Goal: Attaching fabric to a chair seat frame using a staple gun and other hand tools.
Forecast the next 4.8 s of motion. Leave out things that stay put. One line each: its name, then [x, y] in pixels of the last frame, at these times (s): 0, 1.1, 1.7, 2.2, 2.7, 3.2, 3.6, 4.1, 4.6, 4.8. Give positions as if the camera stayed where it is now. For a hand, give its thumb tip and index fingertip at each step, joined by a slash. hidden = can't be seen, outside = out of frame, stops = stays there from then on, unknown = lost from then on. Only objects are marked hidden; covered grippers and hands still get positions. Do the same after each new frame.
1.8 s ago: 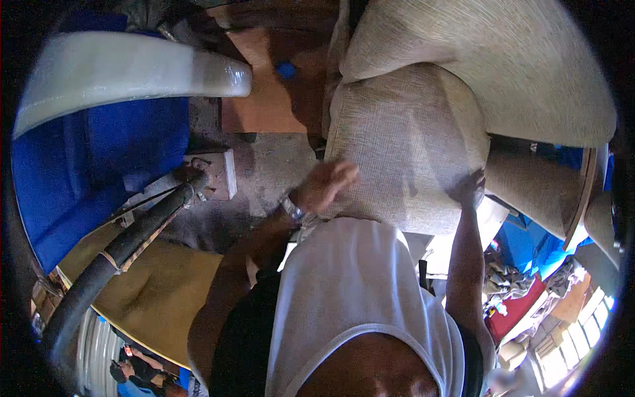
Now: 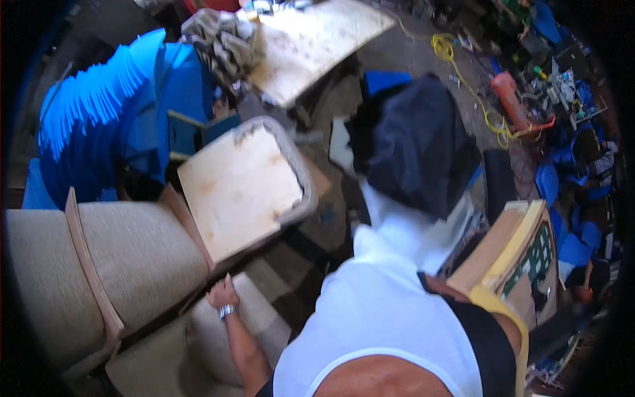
black metal scissors: hidden hidden [294, 10] [294, 10] [303, 11] [288, 16] [279, 70] [298, 183] [351, 269] [371, 281]
left hand: [228, 278]/[224, 282] [260, 133]/[248, 136] [304, 80]/[282, 85] [308, 83]/[288, 84] unknown
right hand: [341, 221]/[352, 228] [377, 101]/[380, 104] [326, 20]/[323, 19] [304, 10]/[307, 7] [308, 14]/[313, 14] [302, 12]/[302, 18] [286, 55]/[295, 65] [296, 152]/[296, 156] [355, 240]/[354, 247] [366, 263]/[365, 262]

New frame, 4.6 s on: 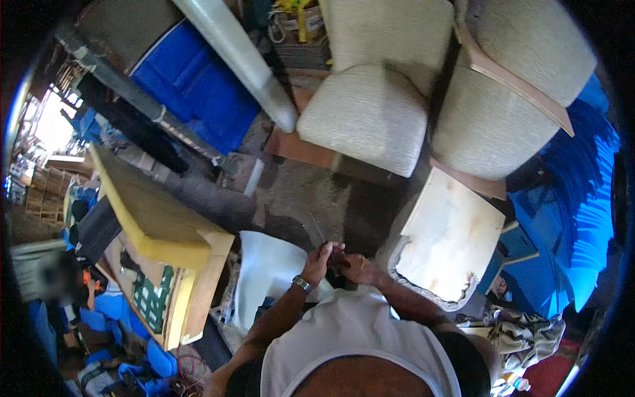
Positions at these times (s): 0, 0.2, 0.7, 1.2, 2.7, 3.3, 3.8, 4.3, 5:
black metal scissors: [325, 241] [305, 241] [386, 206] [403, 176] [387, 149] [355, 112] [344, 108] [342, 120] [357, 93]
left hand: [327, 244]/[337, 246] [294, 241]/[305, 242] [295, 197]/[296, 200] [331, 146]/[333, 159] [335, 179]/[334, 178] [326, 98]/[323, 99] [328, 97]/[326, 101] [346, 94]/[348, 99] [349, 114]/[349, 117]
right hand: [336, 269]/[333, 261] [318, 256]/[318, 253] [386, 231]/[388, 230] [433, 176]/[421, 187] [402, 143]/[407, 151] [351, 119]/[359, 115] [344, 112]/[351, 109] [340, 123]/[347, 124] [349, 93]/[362, 94]

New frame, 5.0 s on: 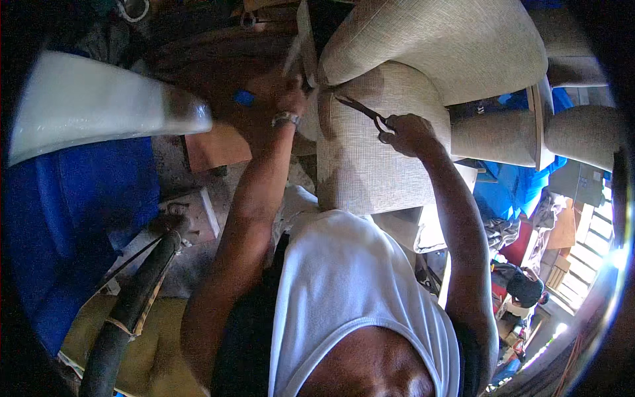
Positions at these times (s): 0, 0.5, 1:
black metal scissors: [369, 113] [354, 110] [352, 101]
left hand: [302, 92]/[297, 92] [257, 183]/[260, 187] [244, 196]/[241, 202]
right hand: [382, 139]/[391, 129] [369, 135]/[380, 120] [370, 121]/[380, 110]

